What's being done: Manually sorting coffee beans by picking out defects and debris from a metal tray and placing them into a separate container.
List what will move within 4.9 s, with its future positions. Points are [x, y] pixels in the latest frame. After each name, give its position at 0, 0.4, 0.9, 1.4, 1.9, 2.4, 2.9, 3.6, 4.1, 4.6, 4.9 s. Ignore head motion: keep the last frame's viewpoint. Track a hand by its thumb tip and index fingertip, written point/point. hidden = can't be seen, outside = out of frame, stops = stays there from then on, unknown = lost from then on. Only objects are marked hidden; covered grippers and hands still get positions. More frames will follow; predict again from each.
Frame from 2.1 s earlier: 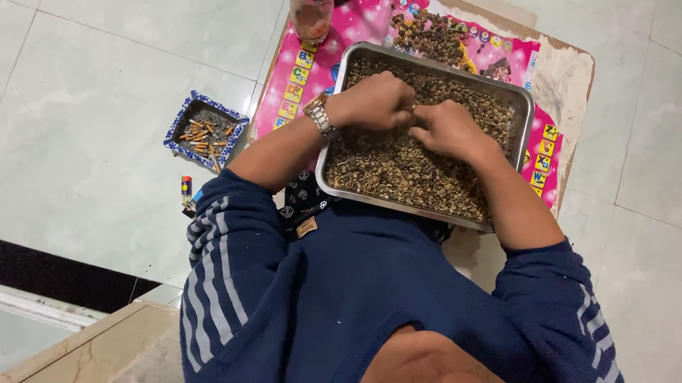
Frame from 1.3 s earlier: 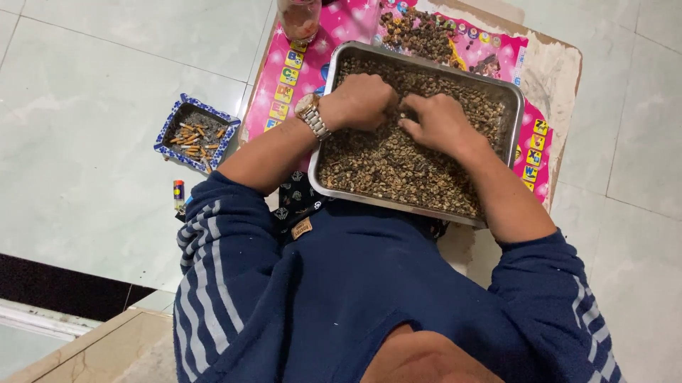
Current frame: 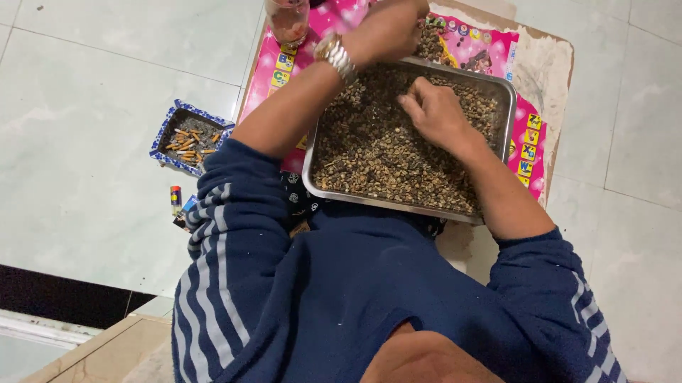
left hand: [412, 27]/[418, 24] [376, 87]/[378, 79] [373, 113]/[371, 110] [393, 104]/[389, 103] [389, 105]/[379, 98] [371, 119]/[372, 118] [378, 105]/[385, 103] [380, 103]/[386, 102] [373, 97]/[386, 102] [390, 80]/[384, 86] [368, 120]/[373, 116]
right hand: [404, 99]/[416, 105] [458, 10]/[467, 24] [400, 128]/[410, 116] [404, 118]/[401, 115] [402, 112]/[403, 111] [407, 96]/[411, 100] [396, 121]/[399, 108] [403, 106]/[407, 108] [402, 99]/[405, 99] [403, 102]/[401, 102] [411, 92]/[402, 79]

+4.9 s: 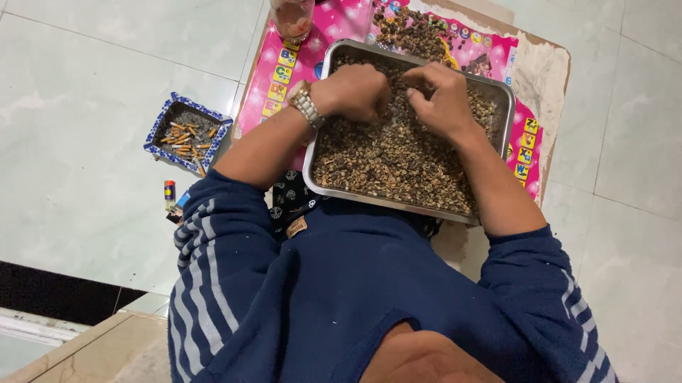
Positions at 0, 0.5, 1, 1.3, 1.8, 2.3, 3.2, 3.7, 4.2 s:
left hand: [372, 119]/[376, 115] [372, 121]/[375, 110] [373, 111]/[369, 116] [378, 110]/[378, 111] [369, 121]/[377, 113] [374, 113]/[375, 108] [402, 101]/[393, 102] [406, 96]/[402, 93] [399, 95]/[395, 100]
right hand: [414, 91]/[406, 78] [390, 133]/[392, 112] [395, 111]/[397, 111] [399, 105]/[397, 104] [405, 108]/[396, 98] [404, 103]/[408, 102] [405, 86]/[416, 109] [414, 78]/[420, 107] [408, 86]/[417, 104]

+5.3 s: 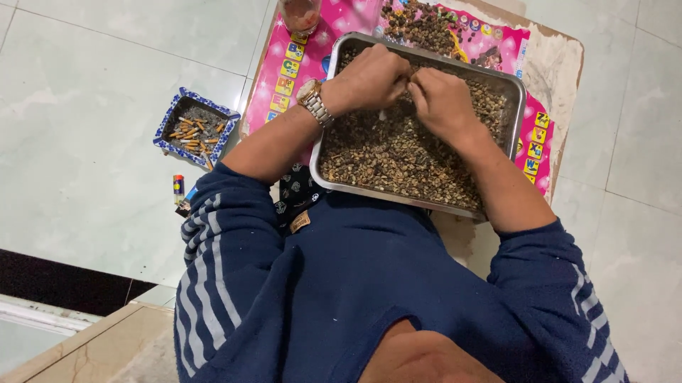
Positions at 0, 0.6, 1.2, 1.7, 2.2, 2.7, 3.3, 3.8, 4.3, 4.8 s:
left hand: [396, 79]/[397, 90] [396, 86]/[393, 93] [402, 80]/[397, 90] [401, 84]/[398, 92] [392, 79]/[388, 90] [401, 84]/[398, 89] [416, 81]/[407, 85] [410, 83]/[405, 82] [402, 80]/[399, 81] [406, 68]/[403, 75]

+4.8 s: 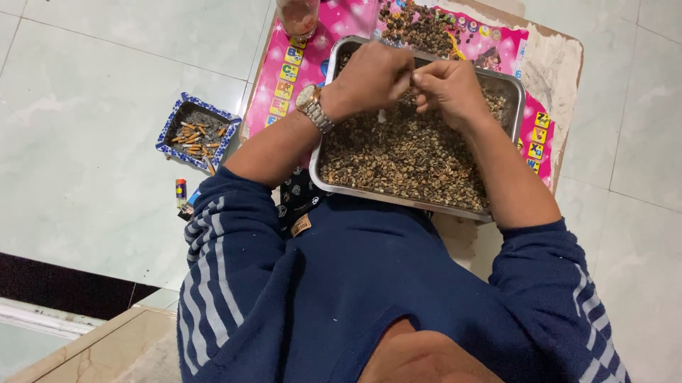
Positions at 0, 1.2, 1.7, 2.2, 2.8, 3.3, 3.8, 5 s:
right hand: [416, 76]/[415, 79] [393, 121]/[397, 120] [398, 115]/[400, 116] [401, 122]/[407, 111] [409, 112]/[410, 109] [415, 108]/[414, 102] [408, 113]/[412, 102] [389, 130]/[399, 121]

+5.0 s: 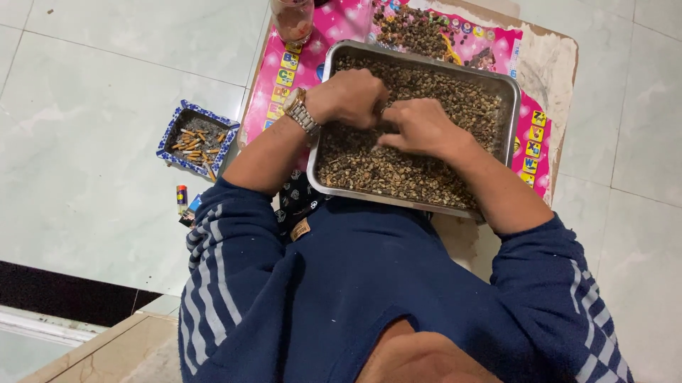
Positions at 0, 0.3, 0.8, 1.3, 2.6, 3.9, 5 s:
left hand: [370, 120]/[372, 118] [373, 132]/[374, 128] [381, 116]/[381, 120] [374, 135]/[371, 131] [376, 129]/[369, 122] [390, 28]/[403, 31] [372, 104]/[372, 93]
right hand: [384, 136]/[393, 128] [402, 114]/[405, 113] [405, 110]/[406, 112] [398, 134]/[402, 126] [402, 123]/[403, 120] [396, 108]/[402, 99] [394, 132]/[403, 117]

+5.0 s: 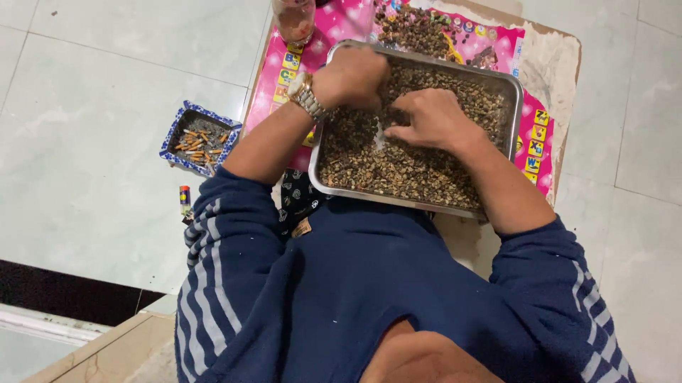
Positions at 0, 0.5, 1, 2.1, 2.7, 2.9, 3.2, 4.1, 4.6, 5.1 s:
left hand: [371, 103]/[371, 93] [379, 102]/[377, 102] [377, 96]/[387, 97] [386, 68]/[399, 74] [393, 80]/[391, 82] [380, 85]/[387, 88] [394, 80]/[399, 85] [396, 86]/[399, 82] [372, 121]/[371, 116] [378, 105]/[383, 105]
right hand: [393, 132]/[402, 116] [401, 118]/[403, 114] [407, 103]/[406, 98] [416, 98]/[407, 96] [396, 108]/[402, 96] [393, 124]/[399, 105] [406, 91]/[407, 87] [412, 90]/[409, 89] [396, 127]/[401, 117] [400, 109]/[402, 104]

